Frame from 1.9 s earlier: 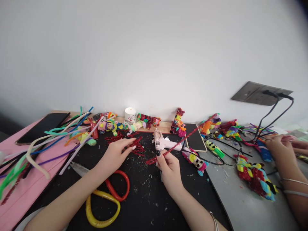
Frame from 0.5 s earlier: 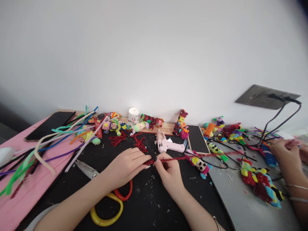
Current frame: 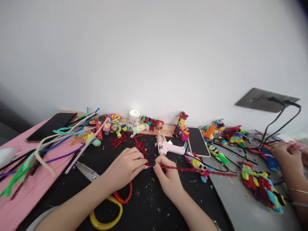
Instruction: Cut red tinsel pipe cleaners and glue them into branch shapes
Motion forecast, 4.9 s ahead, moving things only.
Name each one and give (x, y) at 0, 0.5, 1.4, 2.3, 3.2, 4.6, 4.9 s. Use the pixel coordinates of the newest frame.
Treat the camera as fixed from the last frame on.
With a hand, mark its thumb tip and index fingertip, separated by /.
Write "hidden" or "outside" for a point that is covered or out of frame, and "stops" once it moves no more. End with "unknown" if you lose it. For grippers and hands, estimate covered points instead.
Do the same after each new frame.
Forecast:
red tinsel pipe cleaner: (188, 169) (187, 186) (176, 164) (176, 167) (177, 173) (175, 166) (174, 168)
left hand: (147, 165)/(148, 165) (145, 165)/(148, 169) (147, 159)/(142, 171) (146, 160)/(147, 156) (146, 154)/(145, 152) (148, 163)/(150, 153) (149, 161)/(152, 160)
right hand: (155, 162)/(158, 171) (150, 170)/(154, 176) (157, 160)/(158, 166) (153, 163)/(152, 169) (155, 161)/(149, 158) (155, 162)/(154, 161) (154, 162)/(152, 162)

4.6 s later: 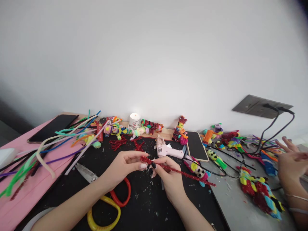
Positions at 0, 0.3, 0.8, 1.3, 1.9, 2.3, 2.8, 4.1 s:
red tinsel pipe cleaner: (173, 169) (172, 171) (169, 176) (166, 178) (165, 174) (160, 170) (156, 172) (163, 164)
left hand: (147, 166)/(149, 155) (148, 163)/(151, 162) (145, 153)/(144, 161) (147, 160)/(146, 161) (148, 160)/(141, 171) (150, 192)/(142, 197) (149, 197)/(140, 204) (149, 174)/(150, 172)
right hand: (154, 164)/(153, 164) (153, 165)/(151, 165) (154, 167)/(151, 175) (151, 167)/(150, 176) (151, 167)/(149, 177) (152, 169)/(153, 187) (149, 173)/(155, 187) (159, 161)/(158, 174)

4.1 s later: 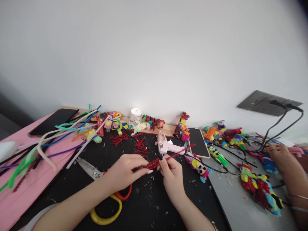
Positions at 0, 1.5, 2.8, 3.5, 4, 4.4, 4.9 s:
red tinsel pipe cleaner: (165, 160) (159, 166) (153, 162) (153, 161) (153, 160) stops
left hand: (150, 169)/(151, 168) (147, 165)/(154, 166) (151, 164)/(147, 165) (149, 156)/(145, 155) (148, 156)/(147, 156) (148, 156)/(146, 156) (147, 155)/(147, 153)
right hand: (160, 157)/(159, 169) (156, 162)/(156, 175) (158, 159)/(156, 170) (156, 159)/(151, 165) (154, 159)/(147, 161) (154, 159)/(148, 156) (153, 158)/(148, 155)

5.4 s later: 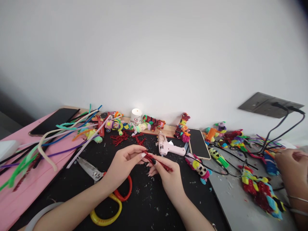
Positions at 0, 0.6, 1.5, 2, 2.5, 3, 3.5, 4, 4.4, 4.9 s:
red tinsel pipe cleaner: (154, 160) (153, 159) (151, 158) (152, 158) (151, 159) (151, 159) (151, 155) (151, 156) (148, 158) (144, 154)
left hand: (146, 154)/(146, 150) (145, 152)/(145, 150) (147, 156)/(146, 156) (145, 157)/(145, 158) (146, 158)/(144, 160) (147, 158)/(145, 159) (145, 156)/(143, 157) (147, 156)/(144, 154) (149, 160)/(152, 157) (146, 149)/(145, 157)
right hand: (154, 161)/(150, 155) (155, 159)/(150, 154) (156, 161)/(151, 154) (155, 161)/(152, 154) (155, 160)/(152, 156) (156, 159)/(155, 158) (159, 157)/(156, 153) (157, 158)/(159, 159) (154, 161)/(157, 162) (151, 163)/(150, 162)

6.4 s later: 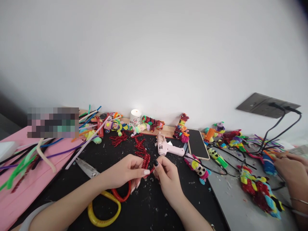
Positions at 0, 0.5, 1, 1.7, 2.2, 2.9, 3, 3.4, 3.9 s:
red tinsel pipe cleaner: (146, 164) (147, 178) (149, 177) (151, 167) (152, 164) (150, 158) (150, 157) (149, 154) (143, 147)
left hand: (152, 171)/(140, 177) (150, 191)/(138, 199) (151, 183)/(140, 189) (149, 171)/(143, 182) (149, 169)/(143, 180) (146, 157)/(147, 164) (145, 155)/(147, 161) (146, 153)/(143, 161) (141, 146)/(138, 149)
right hand: (155, 161)/(157, 172) (146, 170)/(153, 179) (153, 166)/(161, 180) (159, 159)/(163, 172) (160, 158)/(161, 171) (154, 161)/(155, 163) (155, 159)/(157, 161) (158, 156)/(159, 158) (159, 157)/(156, 153)

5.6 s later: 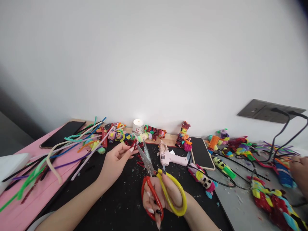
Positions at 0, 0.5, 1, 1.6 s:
red tinsel pipe cleaner: (134, 145) (136, 147) (139, 152) (139, 152)
left hand: (135, 149)/(132, 151) (135, 150)/(133, 153) (137, 154)/(138, 156) (138, 155)/(138, 158)

